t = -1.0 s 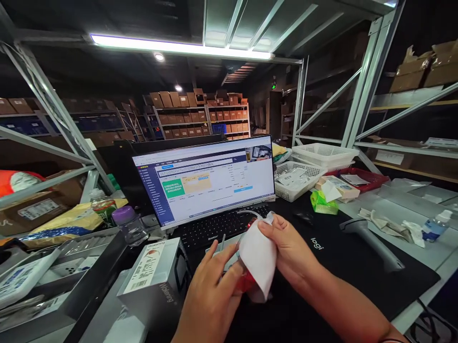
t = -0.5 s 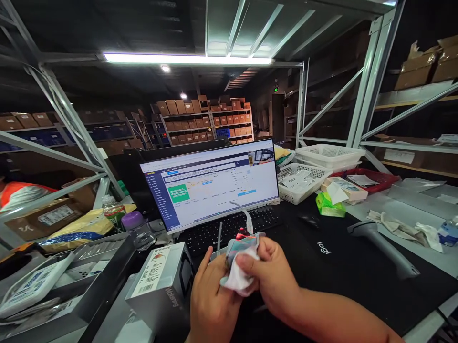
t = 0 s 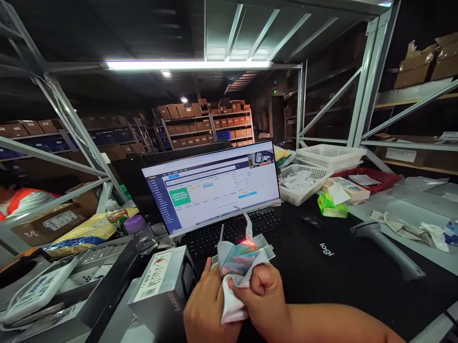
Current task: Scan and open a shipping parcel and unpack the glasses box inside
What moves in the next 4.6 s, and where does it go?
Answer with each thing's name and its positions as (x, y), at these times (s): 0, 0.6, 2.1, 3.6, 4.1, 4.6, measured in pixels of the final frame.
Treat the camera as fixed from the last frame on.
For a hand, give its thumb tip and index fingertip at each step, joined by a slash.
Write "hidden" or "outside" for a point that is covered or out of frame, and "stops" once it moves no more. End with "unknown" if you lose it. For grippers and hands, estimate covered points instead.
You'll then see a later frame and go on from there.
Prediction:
white and grey cleaning cloth: (237, 274) (238, 274) (298, 236) (251, 297) (270, 326) (265, 300)
red-lensed sunglasses: (230, 270) (231, 277) (222, 280) (239, 285) (248, 300) (247, 306)
left hand: (233, 284)/(232, 274) (229, 287)/(230, 279) (211, 287)/(225, 291) (237, 292)/(237, 311) (263, 317)/(266, 318) (240, 298)/(243, 313)
right hand: (228, 281)/(266, 295) (230, 286)/(267, 308) (295, 224)/(330, 227) (244, 307)/(268, 280) outside/(276, 300) (267, 305)/(280, 283)

